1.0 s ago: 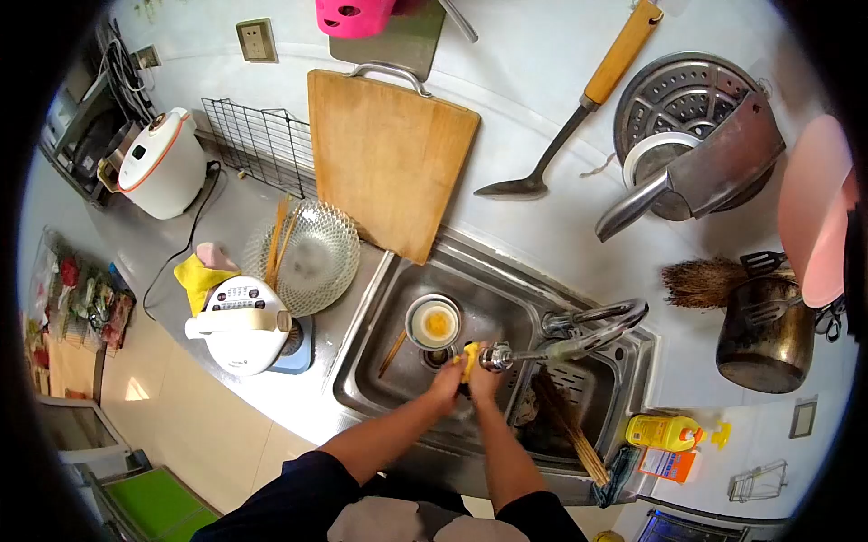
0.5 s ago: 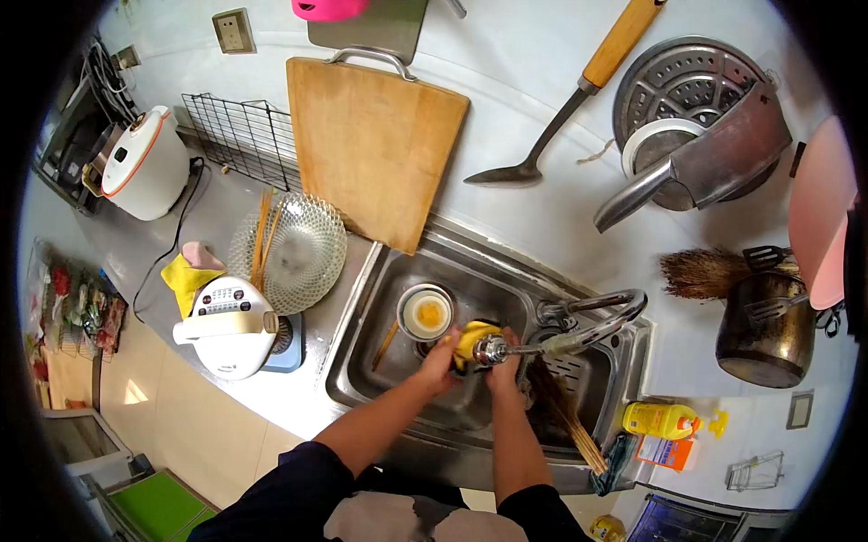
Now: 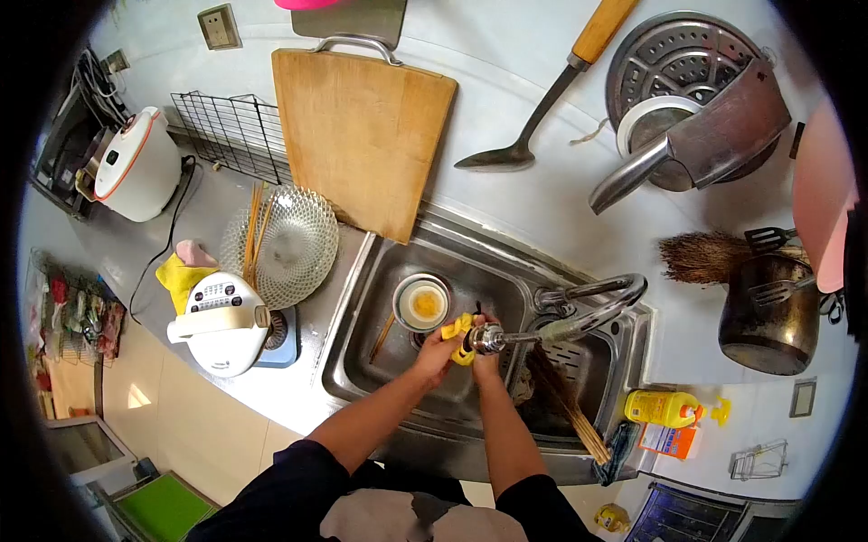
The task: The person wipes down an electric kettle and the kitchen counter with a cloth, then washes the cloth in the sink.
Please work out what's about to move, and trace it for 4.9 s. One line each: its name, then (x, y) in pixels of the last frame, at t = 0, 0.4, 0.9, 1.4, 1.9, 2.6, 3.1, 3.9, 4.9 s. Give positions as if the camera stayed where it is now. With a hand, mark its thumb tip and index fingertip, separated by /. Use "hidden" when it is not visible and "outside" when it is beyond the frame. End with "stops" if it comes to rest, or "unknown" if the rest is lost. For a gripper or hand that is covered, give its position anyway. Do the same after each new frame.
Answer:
yellow and dark gray cloth: (462, 339) (455, 329) (467, 335) (450, 337) (455, 327) (450, 339) (445, 366) (422, 352) (429, 347)
left hand: (460, 331)/(462, 323) (458, 317)/(467, 319) (461, 318)/(467, 320) (446, 321)/(447, 320) (458, 320)/(456, 316) (449, 330)/(449, 326) (433, 364)/(429, 348) (418, 331)/(421, 340) (411, 331)/(430, 334)
right hand: (474, 326)/(479, 318) (479, 338)/(481, 330) (611, 313)/(615, 312) (581, 333)/(592, 326) (469, 339)/(473, 334) (598, 323)/(615, 313) (472, 351)/(458, 337) (397, 344)/(417, 344) (410, 336)/(418, 342)

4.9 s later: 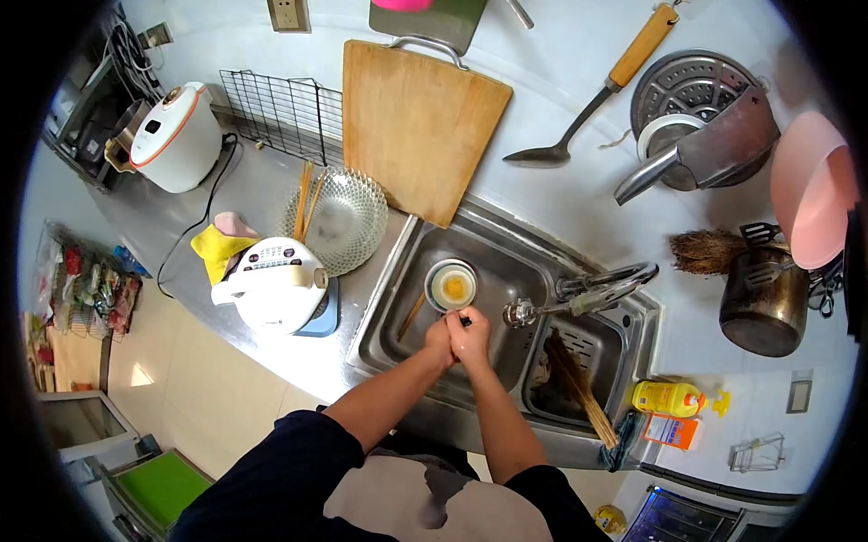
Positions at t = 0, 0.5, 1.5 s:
yellow and dark gray cloth: (462, 322) (450, 331) (454, 384)
left hand: (445, 308)/(462, 312) (451, 355)/(435, 312) (333, 423)/(338, 405)
right hand: (448, 310)/(454, 316) (469, 325)/(480, 321) (510, 377)/(523, 360)

